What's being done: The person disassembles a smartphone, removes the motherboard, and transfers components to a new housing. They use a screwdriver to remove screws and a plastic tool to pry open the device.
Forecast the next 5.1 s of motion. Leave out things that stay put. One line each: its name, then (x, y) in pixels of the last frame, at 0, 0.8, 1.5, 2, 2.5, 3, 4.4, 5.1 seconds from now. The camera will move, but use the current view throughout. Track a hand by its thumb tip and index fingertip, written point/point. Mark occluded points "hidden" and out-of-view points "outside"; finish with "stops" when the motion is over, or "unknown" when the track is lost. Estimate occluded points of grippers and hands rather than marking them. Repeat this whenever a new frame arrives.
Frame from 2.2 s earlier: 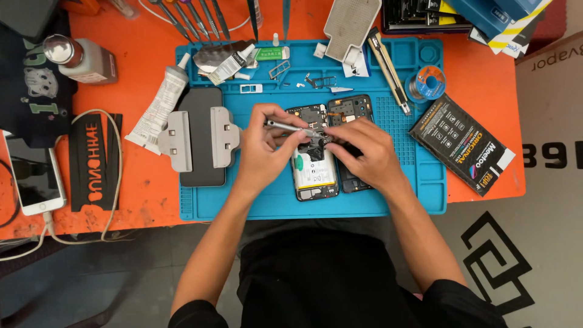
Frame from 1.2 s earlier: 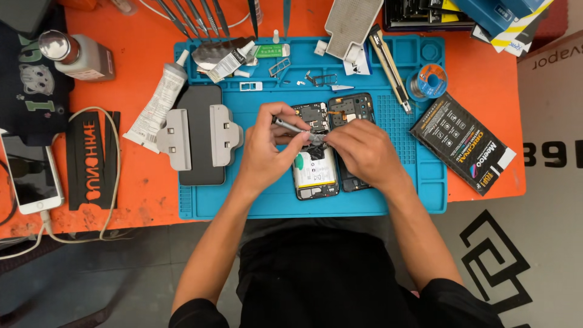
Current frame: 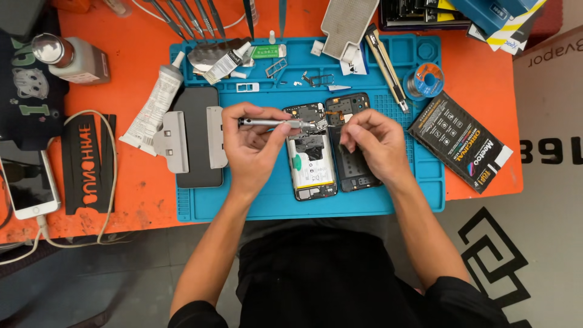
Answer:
silver precision screwdriver: (271, 122) (282, 126) (267, 122) (268, 127) hidden hidden hidden (276, 119)
small metal bracket: (345, 130) (331, 131) hidden hidden hidden hidden hidden hidden
left hand: (286, 125)/(259, 110) (294, 130)/(267, 115) (281, 122)/(250, 100) (275, 124)/(269, 103) (284, 131)/(292, 123) (293, 129)/(297, 128) (281, 128)/(286, 132) (283, 124)/(254, 101)
right hand: (351, 126)/(348, 130) (337, 136)/(343, 131) (329, 137)/(330, 127) (319, 144)/(316, 141) (319, 146)/(316, 142) (317, 146)/(315, 144) (317, 146)/(314, 144) (327, 138)/(325, 122)

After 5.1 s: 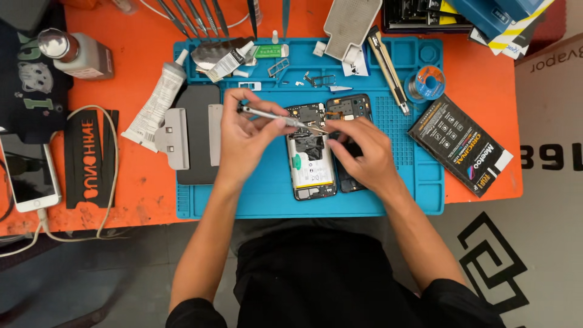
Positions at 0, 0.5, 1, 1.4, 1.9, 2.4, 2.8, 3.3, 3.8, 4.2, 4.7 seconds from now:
silver precision screwdriver: (278, 118) (284, 124) stops
left hand: (285, 123)/(256, 100) (298, 132)/(272, 107) (297, 132)/(275, 110) (295, 132)/(276, 111) (294, 130)/(270, 113) (297, 133)/(268, 118) (296, 133)/(268, 119) (299, 135)/(270, 121) (299, 134)/(272, 121) (297, 135)/(270, 121) (298, 132)/(271, 112)
right hand: (328, 138)/(326, 122) (330, 136)/(326, 135) (331, 133)/(326, 131) (328, 137)/(324, 137) (338, 132)/(335, 134) (345, 128)/(341, 128) (343, 128)/(339, 129) (341, 130)/(337, 130) (336, 134)/(336, 128) (336, 134)/(341, 130) (332, 137)/(337, 126)

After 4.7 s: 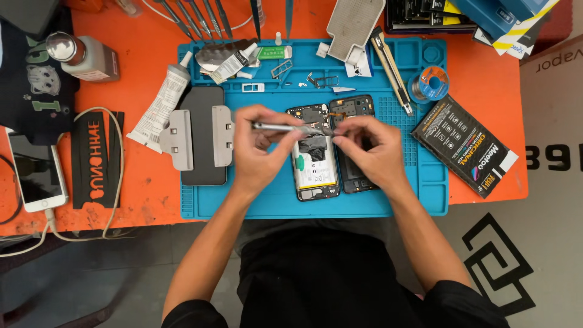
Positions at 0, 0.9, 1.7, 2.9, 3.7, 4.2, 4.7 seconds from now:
silver precision screwdriver: (285, 128) hidden hidden hidden (288, 112) (300, 123) (297, 118)
left hand: (300, 133)/(273, 113) (333, 102)/(346, 87) (333, 90)/(327, 90) (319, 101)/(345, 91) (297, 118)/(275, 98) (310, 130)/(297, 113) (306, 125)/(291, 109)
right hand: (334, 138)/(339, 127) (329, 141)/(328, 136) (328, 139)/(324, 135) (326, 140)/(324, 137) (332, 133)/(333, 116) (331, 132)/(329, 131) (331, 127)/(329, 128)

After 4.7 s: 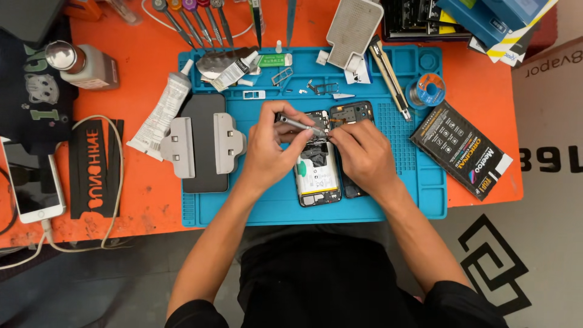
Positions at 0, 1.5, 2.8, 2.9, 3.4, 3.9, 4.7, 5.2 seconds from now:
silver precision screwdriver: (300, 125) (286, 120) (308, 126) (318, 129) (309, 121) (264, 107) stops
small metal bracket: hidden (337, 129) (342, 136) (347, 137) (345, 134) hidden hidden hidden
left hand: (308, 131)/(294, 115) (301, 125)/(271, 109) (318, 131)/(304, 113) (323, 135)/(313, 117) (316, 127)/(303, 109) (274, 105)/(251, 95) (271, 106)/(250, 95) (269, 107)/(248, 96)
right hand: (333, 133)/(331, 134) (360, 125)/(354, 131) (372, 133)/(367, 130) (371, 133)/(366, 130) (368, 133)/(362, 131) (330, 162)/(324, 149) (319, 174)/(316, 147) (319, 172)/(316, 147)

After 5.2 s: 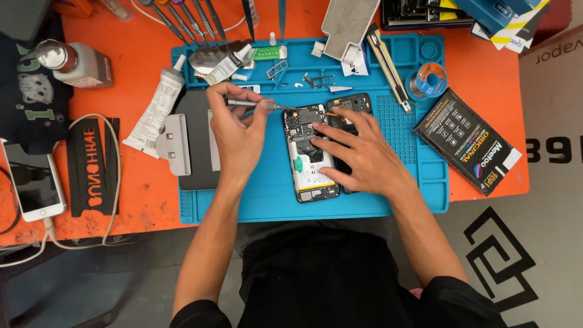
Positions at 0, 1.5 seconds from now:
left hand: (263, 102)/(240, 91) (310, 89)/(301, 87)

